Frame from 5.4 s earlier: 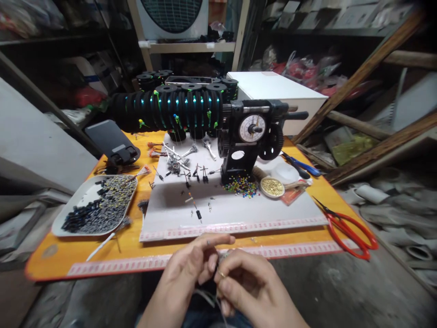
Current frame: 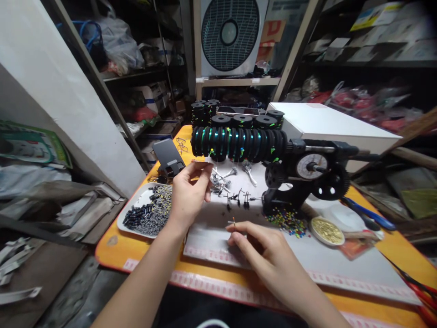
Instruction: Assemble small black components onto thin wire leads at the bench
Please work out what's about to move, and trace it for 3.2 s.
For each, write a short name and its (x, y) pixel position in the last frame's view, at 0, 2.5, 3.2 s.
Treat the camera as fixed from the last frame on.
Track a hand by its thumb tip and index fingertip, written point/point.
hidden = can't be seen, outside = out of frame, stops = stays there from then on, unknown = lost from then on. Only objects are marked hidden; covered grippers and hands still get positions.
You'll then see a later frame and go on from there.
thin line with black cylindrical component: (234, 226) (223, 240) (225, 253)
left hand: (215, 164)/(214, 167) (149, 221)/(152, 223) (233, 322)/(214, 281)
right hand: (233, 235)/(226, 237) (223, 297)/(214, 302) outside

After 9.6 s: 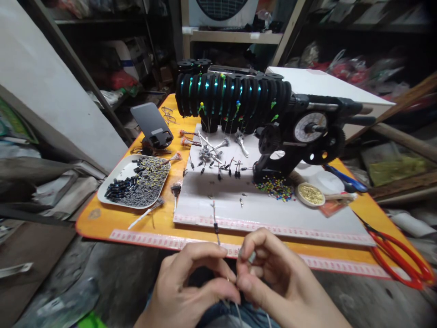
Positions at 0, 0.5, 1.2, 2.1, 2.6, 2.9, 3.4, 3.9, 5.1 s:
thin line with black cylindrical component: (216, 229) (222, 224) (220, 226) (230, 220) (232, 223) (223, 223) (206, 222) (202, 219) (202, 217)
left hand: (238, 294)/(228, 257) (237, 293)/(225, 255) (241, 293)/(267, 277) (218, 247)/(218, 235) (244, 259)/(265, 241) (243, 258)/(261, 251) (215, 243)/(221, 252) (209, 240)/(218, 249) (205, 239)/(213, 250)
right hand: (236, 264)/(242, 265) (239, 267)/(245, 268) (228, 271)/(241, 268) (254, 260)/(245, 262) (272, 263)/(273, 270) (266, 252)/(267, 257) (251, 263)/(231, 265) (252, 246)/(255, 266) (250, 243)/(245, 250)

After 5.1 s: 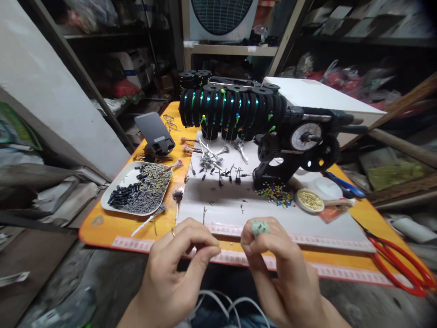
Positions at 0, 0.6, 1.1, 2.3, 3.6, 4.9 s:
thin line with black cylindrical component: (204, 224) (210, 222) (215, 224) (206, 221) (209, 224) (205, 223)
left hand: (207, 246)/(215, 256) (221, 239)/(229, 249) (223, 243)/(229, 252) (219, 243)/(230, 245) (213, 244)/(217, 250) (213, 244)/(217, 249)
right hand: (252, 250)/(247, 257) (242, 248)/(241, 252) (240, 248)/(247, 245) (232, 240)/(233, 247) (231, 249)/(218, 247) (226, 246)/(221, 256)

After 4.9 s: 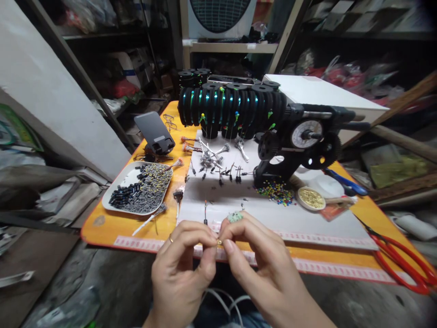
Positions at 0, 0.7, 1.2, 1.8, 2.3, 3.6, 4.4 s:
thin line with black cylindrical component: (206, 221) (210, 223) (207, 222) (203, 206) (199, 200) (205, 203) (205, 203)
left hand: (213, 242)/(217, 248) (212, 241)/(211, 244) (213, 243)/(210, 242) (191, 228)/(200, 225) (182, 219)/(186, 224) stops
right hand: (227, 245)/(222, 255) (227, 247)/(213, 241) (223, 246)/(215, 251) (217, 229)/(214, 236) (206, 223)/(203, 230) (218, 229)/(213, 232) (216, 230)/(213, 232)

